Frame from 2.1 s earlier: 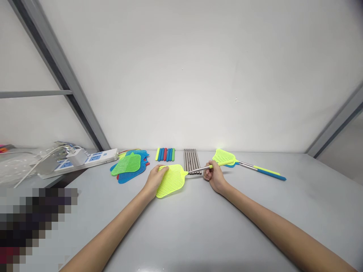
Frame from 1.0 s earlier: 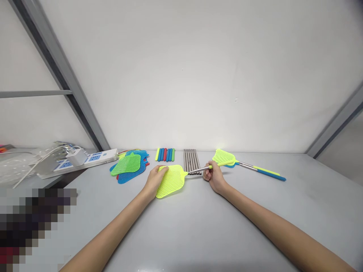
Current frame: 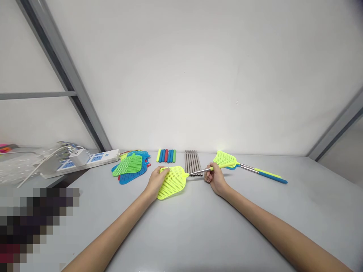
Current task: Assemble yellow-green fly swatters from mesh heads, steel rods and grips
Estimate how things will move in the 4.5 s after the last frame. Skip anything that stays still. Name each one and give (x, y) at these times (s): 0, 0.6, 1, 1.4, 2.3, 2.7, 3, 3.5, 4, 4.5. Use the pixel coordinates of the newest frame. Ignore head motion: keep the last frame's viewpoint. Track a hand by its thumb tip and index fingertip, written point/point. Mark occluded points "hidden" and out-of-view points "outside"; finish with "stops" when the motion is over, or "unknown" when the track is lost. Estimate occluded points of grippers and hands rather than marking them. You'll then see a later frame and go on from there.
yellow-green fly swatter with steel rod: (189, 175) (189, 175) (190, 176) (193, 177) (196, 178) stops
left hand: (171, 168)/(170, 170) (171, 168)/(170, 171) (172, 170)/(170, 171) (174, 173)/(171, 175) (176, 174)/(174, 176) stops

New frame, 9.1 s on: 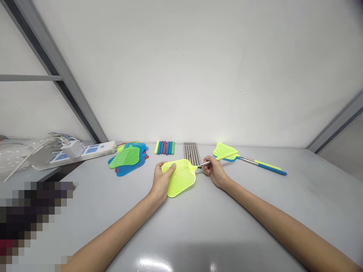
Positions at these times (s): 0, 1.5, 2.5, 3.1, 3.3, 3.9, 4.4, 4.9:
left hand: (176, 164)/(168, 163) (173, 163)/(172, 164) (174, 163)/(172, 165) (174, 164)/(173, 165) (174, 165)/(174, 165) (172, 155)/(172, 154) (174, 155)/(176, 154) (174, 157)/(179, 157)

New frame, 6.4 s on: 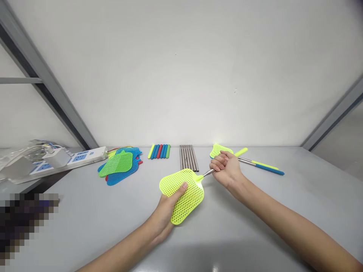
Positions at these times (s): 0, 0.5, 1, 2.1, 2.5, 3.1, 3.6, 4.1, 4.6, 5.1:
yellow-green fly swatter with steel rod: (203, 176) (209, 170) (208, 168) (197, 167) (199, 168) (202, 161) (206, 160) (206, 198) (196, 176) (191, 171)
left hand: (188, 185)/(187, 178) (194, 190)/(193, 178) (190, 184)/(188, 172) (181, 180)/(182, 181) (182, 178)/(184, 178) (182, 177)/(190, 183) (190, 189)/(195, 193) (188, 181)/(194, 181) (176, 170)/(181, 170) (169, 165)/(175, 167)
right hand: (220, 152)/(228, 162) (227, 137)/(233, 137) (235, 135)/(242, 135) (205, 149)/(200, 161) (195, 165)/(196, 172) (200, 157)/(195, 166) (203, 153)/(218, 169) (194, 200)/(202, 210) (193, 170)/(200, 187) (201, 163)/(196, 175)

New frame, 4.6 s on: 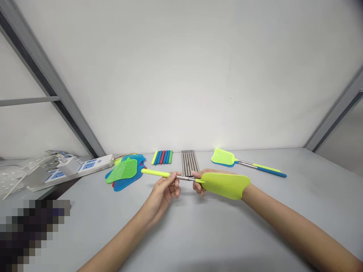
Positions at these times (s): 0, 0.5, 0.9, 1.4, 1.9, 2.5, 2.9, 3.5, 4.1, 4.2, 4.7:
yellow-green fly swatter with steel rod: (196, 180) (192, 175) (188, 162) (196, 174) (198, 187) (192, 192) (190, 191) (188, 188) (188, 189) (188, 186) (174, 199)
left hand: (177, 175)/(182, 174) (171, 170)/(177, 172) (169, 169)/(176, 165) (171, 172)/(181, 173) (175, 174)/(181, 182) (186, 187)/(181, 202) (185, 186)/(179, 204) (181, 183)/(175, 199) (183, 182)/(176, 198) (184, 181)/(180, 198) (186, 178)/(179, 201)
right hand: (193, 174)/(201, 190) (201, 168)/(196, 179) (201, 174)/(194, 163) (209, 155)/(197, 170) (194, 181)/(205, 194) (183, 189)/(200, 195) (184, 191)/(195, 194) (181, 186)/(193, 192) (182, 182)/(192, 194) (183, 181)/(189, 197) (189, 178)/(184, 187)

